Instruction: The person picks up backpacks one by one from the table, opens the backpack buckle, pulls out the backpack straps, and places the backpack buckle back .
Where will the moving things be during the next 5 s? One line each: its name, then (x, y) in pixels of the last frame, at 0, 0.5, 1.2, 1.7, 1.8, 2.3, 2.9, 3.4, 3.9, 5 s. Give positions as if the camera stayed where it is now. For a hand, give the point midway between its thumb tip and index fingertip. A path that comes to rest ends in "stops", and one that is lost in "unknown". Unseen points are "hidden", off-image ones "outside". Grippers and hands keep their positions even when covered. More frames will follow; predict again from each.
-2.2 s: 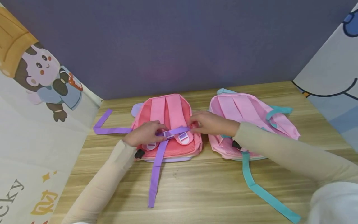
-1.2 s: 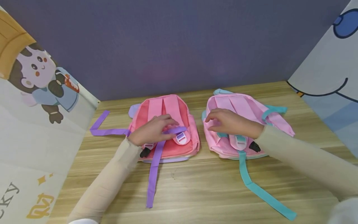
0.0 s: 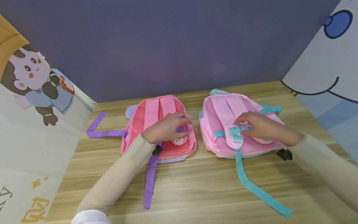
light pink backpack with teal straps: (239, 124) (240, 124) (238, 124) (234, 123) (234, 123) (233, 122) stops
left hand: (191, 131) (200, 132) (213, 131) (224, 131) (226, 132) (229, 133) (230, 127) (231, 124) (231, 123) (227, 128)
right hand: (240, 130) (247, 131) (240, 129) (234, 127) (233, 127) (233, 125) (235, 126) (237, 124) (236, 123) (234, 126)

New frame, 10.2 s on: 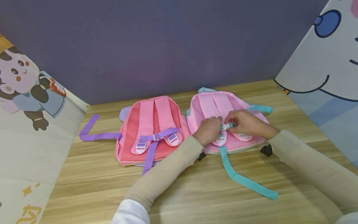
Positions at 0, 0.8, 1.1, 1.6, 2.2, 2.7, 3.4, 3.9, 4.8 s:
left hand: (222, 129) (222, 130) (222, 130) (222, 130) (222, 130) (222, 130) (222, 130) (224, 126) (226, 120)
right hand: (230, 128) (230, 128) (230, 128) (230, 129) (231, 129) (233, 128) (237, 125) (237, 126) (231, 120)

